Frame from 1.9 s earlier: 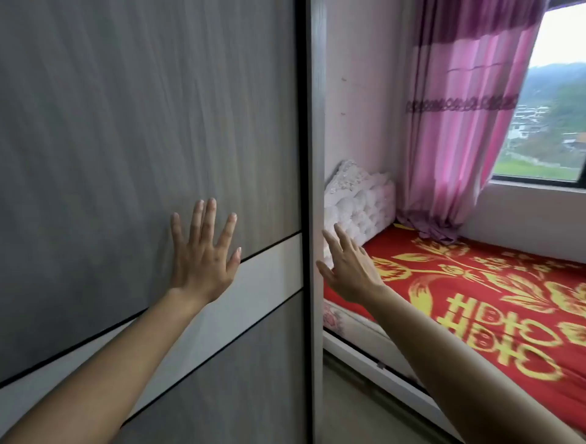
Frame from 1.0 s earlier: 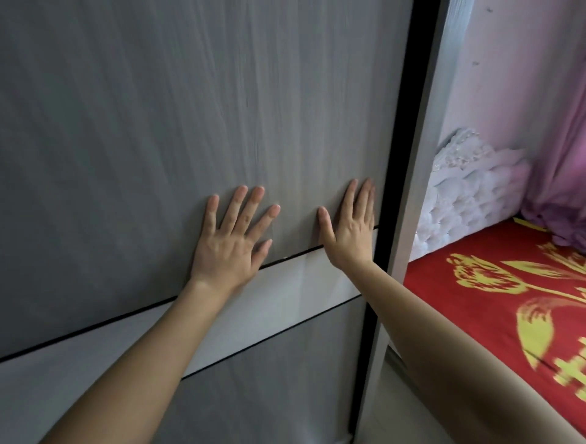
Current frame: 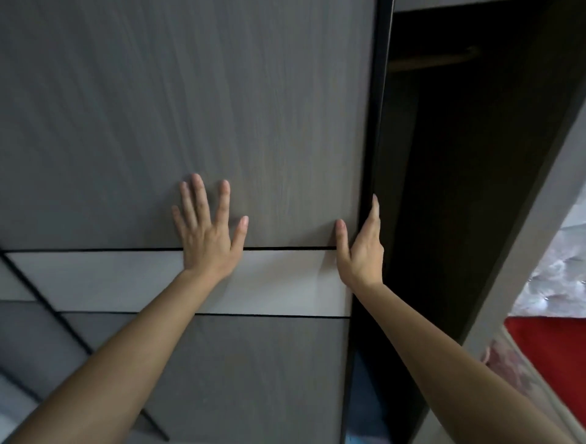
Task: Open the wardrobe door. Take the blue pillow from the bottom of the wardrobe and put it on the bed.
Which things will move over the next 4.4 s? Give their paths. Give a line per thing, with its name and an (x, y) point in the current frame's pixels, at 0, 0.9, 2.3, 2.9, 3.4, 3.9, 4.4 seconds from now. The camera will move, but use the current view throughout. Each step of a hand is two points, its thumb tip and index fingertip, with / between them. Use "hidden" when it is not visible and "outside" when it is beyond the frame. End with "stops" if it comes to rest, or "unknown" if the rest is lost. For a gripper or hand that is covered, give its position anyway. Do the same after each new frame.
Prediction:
gray sliding wardrobe door: (197, 220) (61, 245) (212, 426) stops
blue pillow: (364, 407) (364, 407) (364, 407) (364, 407) (364, 407) (364, 407) (314, 376)
left hand: (243, 218)/(220, 183) (135, 247)/(95, 205) (191, 242)/(187, 209) (309, 281)/(309, 263) (307, 342)/(302, 328) (307, 410)/(306, 383) (303, 397)/(311, 389)
right hand: (340, 222)/(375, 195) (203, 238)/(221, 199) (236, 253)/(241, 222) (354, 292)/(364, 270) (344, 349)/(349, 331) (338, 412)/(341, 390) (329, 419)/(331, 390)

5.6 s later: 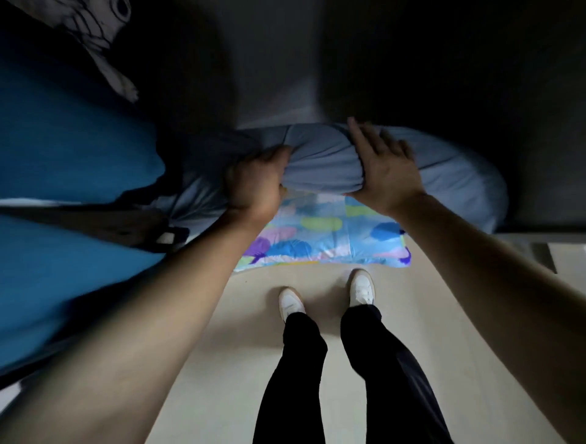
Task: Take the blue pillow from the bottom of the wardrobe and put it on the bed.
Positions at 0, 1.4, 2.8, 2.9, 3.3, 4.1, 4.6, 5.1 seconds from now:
blue pillow: (322, 169) outside outside outside outside outside outside outside
left hand: (273, 185)/(287, 150) outside unknown
right hand: (344, 189)/(356, 123) outside unknown

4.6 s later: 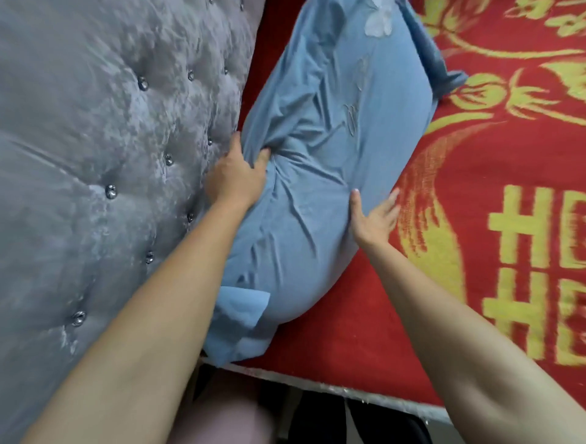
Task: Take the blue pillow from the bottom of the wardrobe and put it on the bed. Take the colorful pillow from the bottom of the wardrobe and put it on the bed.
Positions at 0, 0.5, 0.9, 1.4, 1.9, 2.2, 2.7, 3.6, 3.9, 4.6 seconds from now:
blue pillow: (320, 165) (304, 142) (300, 177) (298, 171) (298, 193) stops
left hand: (264, 149)/(236, 134) (205, 115)/(206, 114) (216, 160)/(207, 160) (243, 233)/(221, 220) (222, 201)/(196, 163) unknown
right hand: (353, 192)/(395, 193) (378, 143)/(381, 134) (341, 172)/(342, 173) (327, 220)/(352, 199) (307, 195)/(336, 145) unknown

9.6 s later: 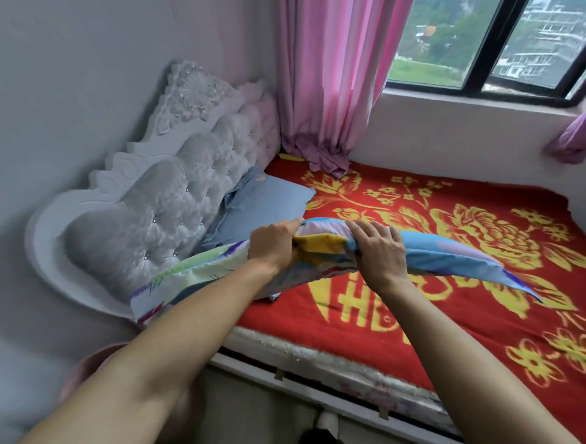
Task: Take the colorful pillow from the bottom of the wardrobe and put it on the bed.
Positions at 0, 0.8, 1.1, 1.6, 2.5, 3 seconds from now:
colorful patterned pillow: (325, 255) (279, 188) (272, 175) (264, 213) (260, 214) (260, 216)
left hand: (297, 234)/(302, 215) (264, 168)/(263, 165) (252, 163)/(249, 161) (231, 204)/(224, 204) (218, 211)/(213, 210) (233, 230)/(225, 222)
right hand: (353, 247)/(349, 221) (307, 172)/(312, 150) (277, 186)/(297, 179) (247, 225)/(258, 221) (269, 231)/(293, 232) (262, 235)/(279, 232)

